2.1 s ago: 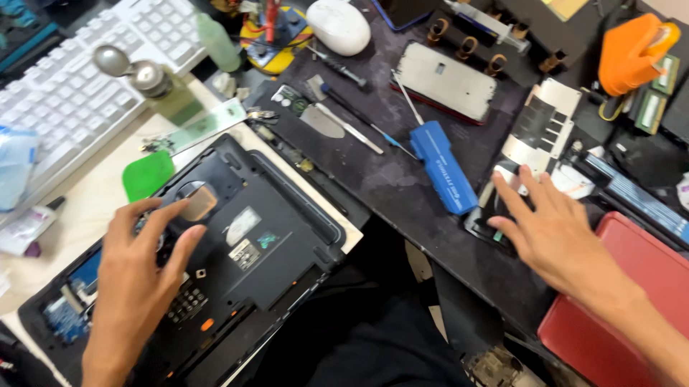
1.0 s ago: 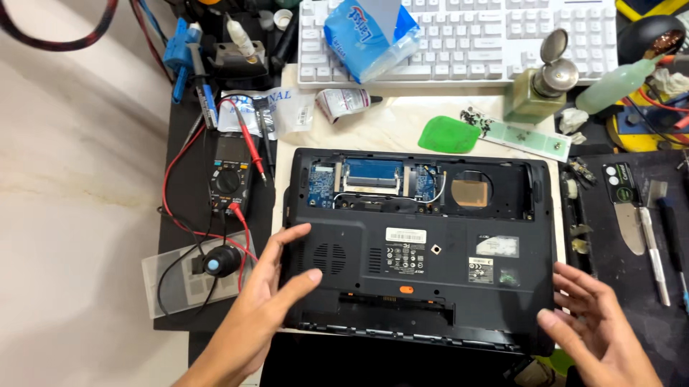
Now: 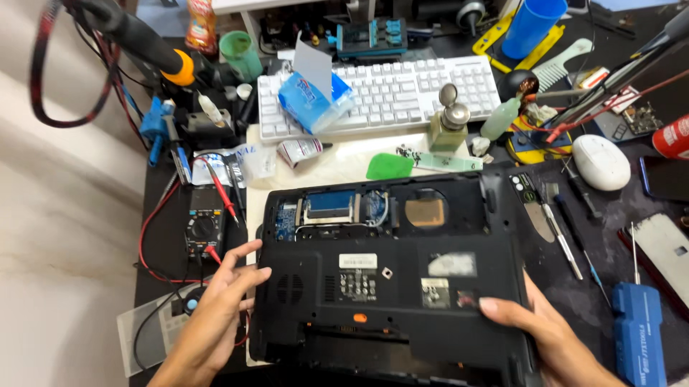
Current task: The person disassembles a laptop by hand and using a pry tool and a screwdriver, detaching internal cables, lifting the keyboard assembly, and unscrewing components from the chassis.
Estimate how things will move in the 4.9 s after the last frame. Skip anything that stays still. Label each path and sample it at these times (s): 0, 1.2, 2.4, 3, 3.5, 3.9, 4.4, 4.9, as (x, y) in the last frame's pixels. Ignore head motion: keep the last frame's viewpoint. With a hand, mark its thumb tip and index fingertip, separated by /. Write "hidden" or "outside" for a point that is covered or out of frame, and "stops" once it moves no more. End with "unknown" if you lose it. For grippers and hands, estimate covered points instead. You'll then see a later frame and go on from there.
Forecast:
black laptop chassis: (385, 277) (390, 299) (375, 257) (380, 248) (406, 241) stops
left hand: (263, 273)/(262, 247) (256, 289)/(261, 313) (272, 265)/(246, 248) (284, 243)/(244, 238) (414, 223)/(391, 205) (495, 231)/(506, 214) (476, 169)/(494, 154) (434, 167)/(448, 162)
right hand: (491, 307)/(484, 265) (496, 279)/(496, 304) (480, 245)/(453, 215) (478, 265)/(500, 258) (534, 312)/(529, 284) (582, 285)/(599, 262) (552, 297)/(566, 271) (545, 296)/(555, 267)

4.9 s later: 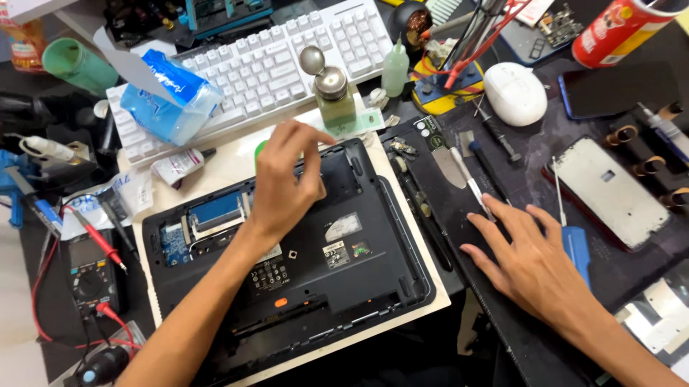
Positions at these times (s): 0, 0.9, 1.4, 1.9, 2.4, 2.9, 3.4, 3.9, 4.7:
blue electric screwdriver: (576, 256) (576, 256) (576, 256) (597, 263) (591, 249) stops
black and silver laptop cover panel: (657, 320) (657, 320) (657, 320) (657, 320) (665, 318) outside outside (647, 335) (642, 326)
left hand: (313, 152)/(325, 143) (338, 183)/(357, 175) (337, 181)/(353, 176) (338, 183)/(356, 180) (336, 182)/(355, 178) (341, 173)/(353, 173) (346, 176)/(361, 176) (365, 204)/(387, 202) (550, 351)/(618, 349)
right hand: (470, 252)/(475, 218) (463, 254)/(466, 209) (589, 228)/(637, 221) (554, 247)/(588, 203) (657, 377)/(630, 287) outside (664, 344)/(666, 329) (632, 363)/(644, 330) (552, 384)/(590, 368)

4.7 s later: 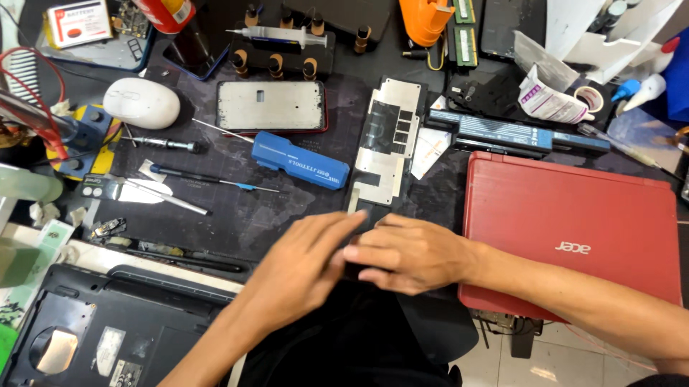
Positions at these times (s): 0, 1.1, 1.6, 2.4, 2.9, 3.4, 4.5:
left hand: (339, 260)/(355, 217) (252, 304)/(237, 296) (226, 308)/(235, 302) (241, 299)/(244, 289) (250, 302)/(238, 298) (242, 301)/(239, 274) (251, 290)/(231, 292)
right hand: (368, 272)/(354, 249) (293, 311)/(227, 257) (288, 316)/(228, 283) (278, 321)/(218, 300) (271, 325)/(204, 290) (251, 307)/(207, 240) (250, 320)/(204, 250)

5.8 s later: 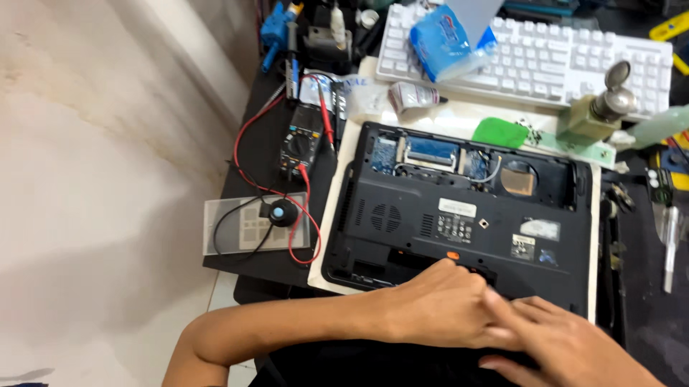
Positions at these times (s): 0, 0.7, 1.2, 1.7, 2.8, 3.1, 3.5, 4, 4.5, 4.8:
metal tweezers: (272, 97) (275, 90) (264, 90) (344, 134) (534, 174) (531, 153) (515, 151) (523, 173) (501, 180) (488, 179)
thin white antenna cable: (484, 181) (484, 181) (484, 181) (484, 181) hidden hidden hidden (483, 160) (470, 155) (469, 154)
left hand: (515, 340)/(480, 321) (268, 104)/(263, 103) (237, 105)/(237, 89) (305, 130)/(304, 120) (480, 169)/(493, 155) (477, 165)/(488, 153) (478, 165)/(490, 151) (479, 156)/(488, 144) (467, 143)/(476, 137) (465, 142)/(474, 136)
right hand: (499, 364)/(487, 287) (358, 212)/(338, 194) (315, 166)/(306, 154) (444, 100)/(436, 86) (544, 182)/(532, 162) (545, 165)/(538, 145) (530, 159)/(525, 139) (534, 182)/(521, 164) (512, 187)/(500, 169) (505, 185)/(496, 169)

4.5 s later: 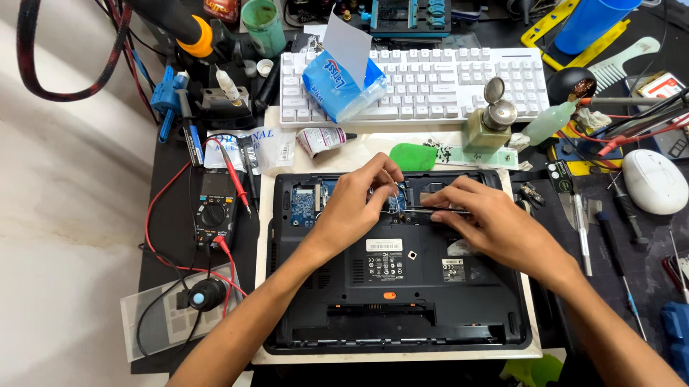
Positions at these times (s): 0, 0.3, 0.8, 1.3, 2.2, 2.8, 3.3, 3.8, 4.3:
metal tweezers: (431, 211) (420, 212) (418, 211) (416, 208) (418, 190) (417, 195) (412, 208) (405, 208) (387, 208)
thin white antenna cable: (396, 196) (395, 194) (403, 194) (404, 194) (390, 185) (387, 185) (381, 180) (379, 182) (373, 183)
left hand: (389, 186)/(395, 180) (388, 185)/(394, 179) (398, 192)/(398, 186) (402, 193)/(401, 191) (386, 193)/(401, 155) (386, 182)/(396, 149) (379, 172)/(388, 147) (377, 171)/(385, 149) (369, 164)/(379, 152)
right hand: (438, 221)/(425, 205) (432, 220)/(421, 205) (428, 218)/(422, 210) (419, 212)/(415, 206) (424, 197)/(421, 187) (420, 203)/(415, 189) (409, 218)/(401, 202) (402, 215)/(392, 203) (391, 214)/(382, 204)

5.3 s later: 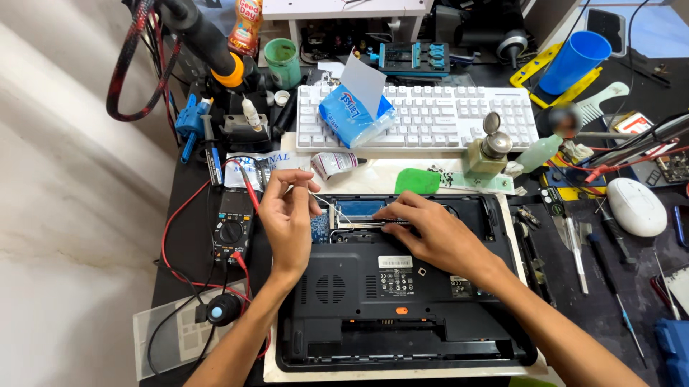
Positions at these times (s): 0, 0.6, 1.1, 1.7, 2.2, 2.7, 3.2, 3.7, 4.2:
metal tweezers: (379, 221) (366, 221) (369, 226) (358, 233) (366, 215) (350, 213) (357, 221) (346, 227) (340, 232)
thin white antenna cable: (328, 204) (323, 202) (322, 203) (319, 219) (352, 208) (327, 202) (301, 211) (298, 209) (304, 207)
left hand: (304, 183)/(310, 179) (300, 181)/(307, 180) (300, 184)/(305, 181) (297, 182)/(305, 181) (326, 193)/(318, 174) (334, 228)/(337, 211) (323, 217)/(326, 210) (321, 214)/(325, 203) (325, 219)/(325, 206)
right hand: (386, 231)/(377, 219) (380, 228)/(369, 217) (381, 234)/(373, 224) (370, 237)/(363, 233) (374, 223)/(367, 213) (361, 218)/(351, 211) (359, 230)/(351, 219) (357, 236)/(346, 224) (357, 237)/(344, 228)

